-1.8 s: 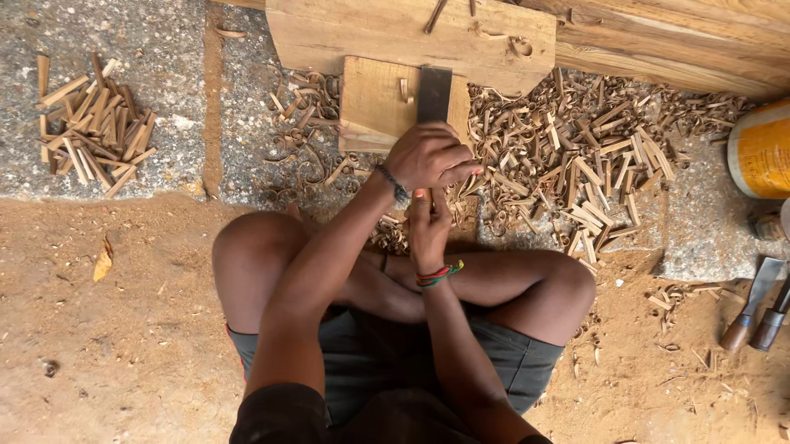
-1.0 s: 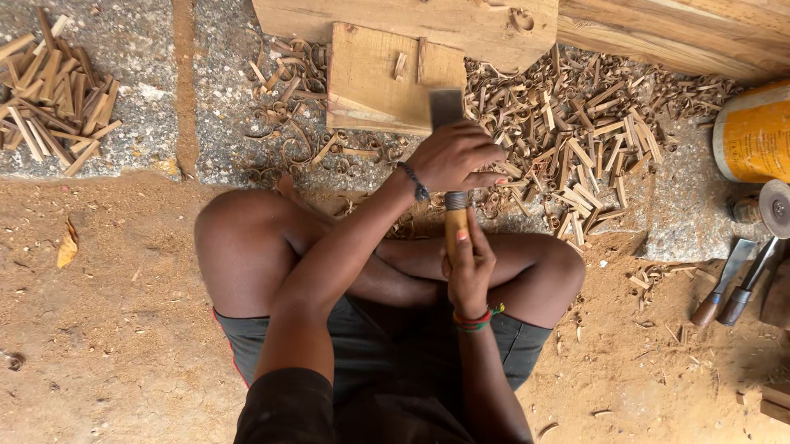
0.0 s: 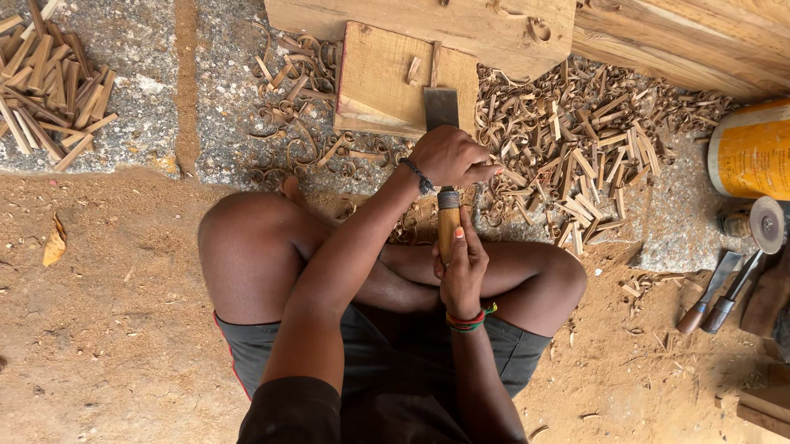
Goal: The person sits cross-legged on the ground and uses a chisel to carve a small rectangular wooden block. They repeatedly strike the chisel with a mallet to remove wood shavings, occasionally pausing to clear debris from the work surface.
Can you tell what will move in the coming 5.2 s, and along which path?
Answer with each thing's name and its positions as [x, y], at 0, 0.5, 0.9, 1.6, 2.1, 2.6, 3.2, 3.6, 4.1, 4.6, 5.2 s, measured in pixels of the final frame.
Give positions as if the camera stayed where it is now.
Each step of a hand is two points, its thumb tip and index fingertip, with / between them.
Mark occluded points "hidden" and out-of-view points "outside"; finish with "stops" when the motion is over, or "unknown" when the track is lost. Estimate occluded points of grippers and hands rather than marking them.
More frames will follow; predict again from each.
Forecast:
wide chisel with wooden handle: [447, 183] [448, 170] [446, 168] [446, 156] [509, 206] [470, 208] [470, 206] [453, 206] [451, 202] [451, 199] [440, 192]
small thin wooden peg: [436, 64] [436, 64] [436, 64] [424, 74] [418, 79] [434, 79] stops
left hand: [499, 171]/[474, 167] [503, 162]/[475, 153] [502, 162]/[478, 152] [501, 160]/[482, 139] [415, 107]/[405, 75] [435, 117]/[433, 95] [442, 111]/[431, 55] [497, 202]/[474, 192] [496, 194]/[469, 190] [494, 183]/[472, 182] [483, 176]/[454, 177]
right hand: [460, 229]/[460, 206] [458, 214]/[458, 192] [453, 211]/[455, 188] [454, 199]/[455, 172] [485, 248]/[484, 239] [457, 252]/[455, 242] [459, 252]/[464, 232] [464, 249]/[451, 233] [469, 245]/[451, 231] [467, 240]/[450, 226] [449, 231]/[433, 224]

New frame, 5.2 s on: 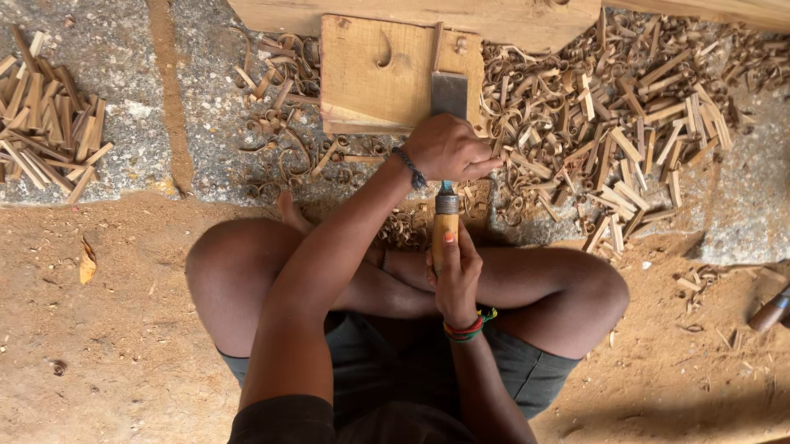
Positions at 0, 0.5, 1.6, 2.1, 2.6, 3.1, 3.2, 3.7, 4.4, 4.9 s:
wide chisel with wooden handle: [447, 185] [460, 148] [477, 218] [471, 208] [470, 211] [462, 198] stops
left hand: [498, 165]/[467, 166] [515, 132]/[492, 125] [431, 104]/[424, 65] [433, 91]/[410, 46] [511, 168]/[527, 111] [513, 190]/[494, 179] [511, 189]/[494, 176] [511, 180]/[481, 174] [504, 184]/[473, 173] [504, 180]/[473, 171]
right hand: [452, 231]/[438, 221] [461, 201]/[451, 190] [478, 267]/[467, 246] [476, 257]/[462, 237] [481, 266]/[465, 243] [480, 257]/[462, 238] [479, 256]/[457, 243] [478, 254]/[456, 252] [470, 261]/[451, 260] [466, 257]/[450, 246]

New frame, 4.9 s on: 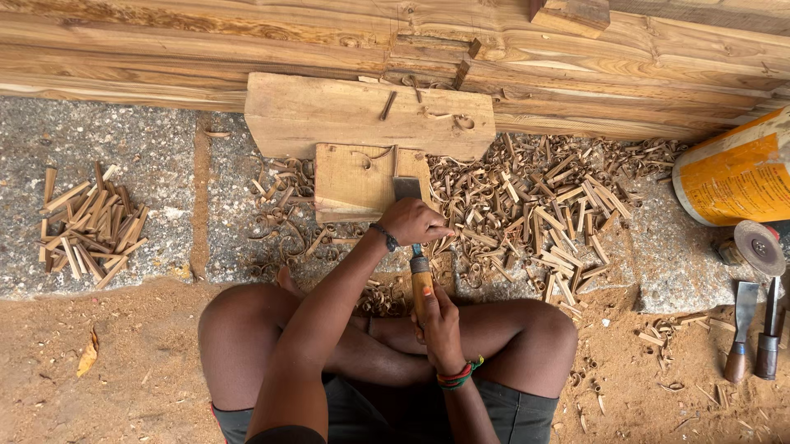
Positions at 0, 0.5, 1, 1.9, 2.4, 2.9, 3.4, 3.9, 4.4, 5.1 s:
wide chisel with wooden handle: [417, 250] [413, 248] [410, 238] [414, 211] [488, 255] [474, 245] [438, 239] [428, 242] stops
left hand: [450, 235]/[427, 234] [448, 232]/[422, 232] [446, 224]/[424, 224] [447, 210]/[436, 205] [386, 197]/[377, 167] [396, 185]/[396, 166] [398, 174]/[394, 149] [445, 215]/[441, 175] [459, 237]/[446, 229] [461, 229]/[448, 224]
right hand: [429, 289]/[417, 288] [425, 283]/[411, 291] [420, 271]/[408, 281] [434, 242]/[421, 250] [491, 293]/[476, 289] [480, 283]/[467, 289] [449, 276]/[442, 267] [444, 277]/[432, 274] [438, 276]/[425, 279] [428, 275]/[418, 290]

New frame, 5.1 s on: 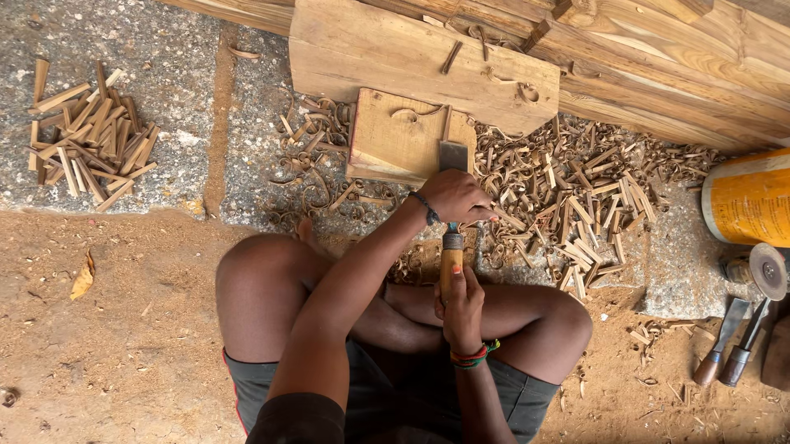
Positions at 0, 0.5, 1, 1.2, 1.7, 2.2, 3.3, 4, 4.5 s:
wide chisel with wooden handle: [453, 226] [450, 207] [447, 197] [471, 206] [552, 250] [499, 236] [462, 229] [456, 223] [456, 204]
small thin wooden peg: [447, 123] [447, 123] [444, 133] [444, 137] [441, 146] [446, 133] [451, 120] stops
left hand: [494, 219]/[478, 209] [490, 201]/[467, 195] [489, 189]/[477, 183] [480, 206]/[478, 199] [439, 185]/[436, 149] [452, 174]/[449, 144] [503, 226]/[485, 219] [494, 215]/[473, 211] [498, 200]/[478, 191]
right hand: [459, 266]/[443, 278] [455, 246]/[441, 253] [450, 235]/[436, 237] [486, 246]/[470, 250] [540, 290]/[525, 285] [500, 276]/[483, 277] [479, 274]/[462, 269] [466, 264]/[448, 271] [464, 245]/[448, 250]

